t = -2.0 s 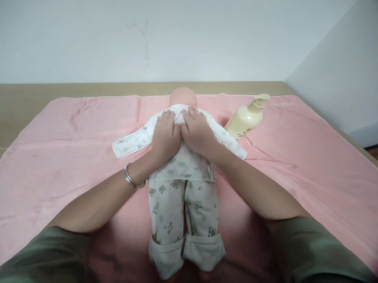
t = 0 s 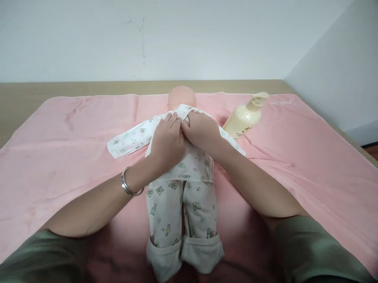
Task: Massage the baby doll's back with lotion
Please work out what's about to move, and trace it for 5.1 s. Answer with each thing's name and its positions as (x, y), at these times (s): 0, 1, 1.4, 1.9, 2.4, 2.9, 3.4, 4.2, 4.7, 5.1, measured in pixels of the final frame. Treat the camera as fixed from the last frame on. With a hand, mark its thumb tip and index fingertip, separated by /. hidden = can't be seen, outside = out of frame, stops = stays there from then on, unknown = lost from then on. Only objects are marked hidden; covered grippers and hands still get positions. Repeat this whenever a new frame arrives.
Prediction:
left hand: (179, 129)/(184, 121) (174, 122)/(175, 111) (173, 120)/(174, 112) (172, 120)/(174, 113) (180, 132)/(178, 115) (172, 123)/(175, 111) (171, 119)/(175, 115) (171, 121)/(175, 116) (176, 126)/(177, 114) (175, 123)/(174, 114)
right hand: (187, 119)/(187, 125) (183, 119)/(185, 119) (179, 123)/(182, 113) (179, 122)/(181, 110) (179, 118)/(181, 108) (179, 124)/(182, 111) (181, 119)/(186, 109) (180, 123)/(181, 124) (181, 119)/(182, 113) (182, 120)/(180, 115)

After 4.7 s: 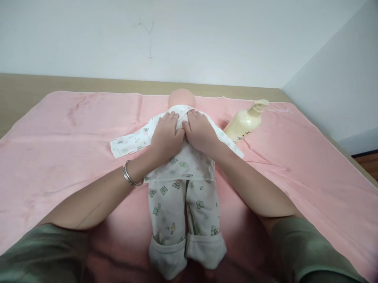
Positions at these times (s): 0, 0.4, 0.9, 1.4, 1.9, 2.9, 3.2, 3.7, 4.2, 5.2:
right hand: (185, 120)/(186, 114) (186, 121)/(183, 116) (185, 120)/(187, 110) (184, 124)/(183, 111) (185, 122)/(185, 109) (186, 120)/(187, 109) (182, 127)/(185, 113) (185, 123)/(187, 108) (183, 137)/(183, 122) (183, 124)/(185, 110)

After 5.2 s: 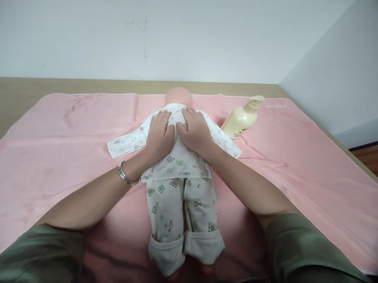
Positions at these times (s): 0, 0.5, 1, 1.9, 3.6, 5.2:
right hand: (179, 122)/(181, 109) (178, 124)/(181, 109) (180, 122)/(183, 109) (180, 124)/(181, 110) (184, 120)/(178, 96) (202, 100)/(186, 79)

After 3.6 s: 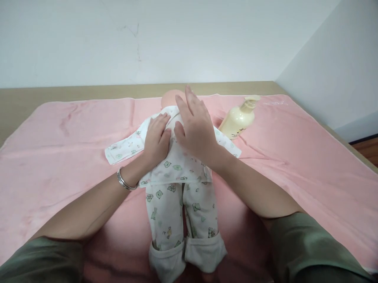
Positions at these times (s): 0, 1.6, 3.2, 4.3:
right hand: (180, 123)/(172, 100) (195, 103)/(177, 83) (221, 94)/(222, 103) (236, 94)/(236, 91)

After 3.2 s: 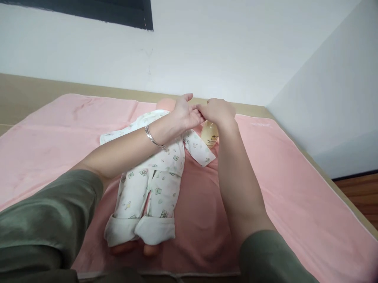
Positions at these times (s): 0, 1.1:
right hand: (202, 106)/(204, 114) (214, 108)/(216, 106)

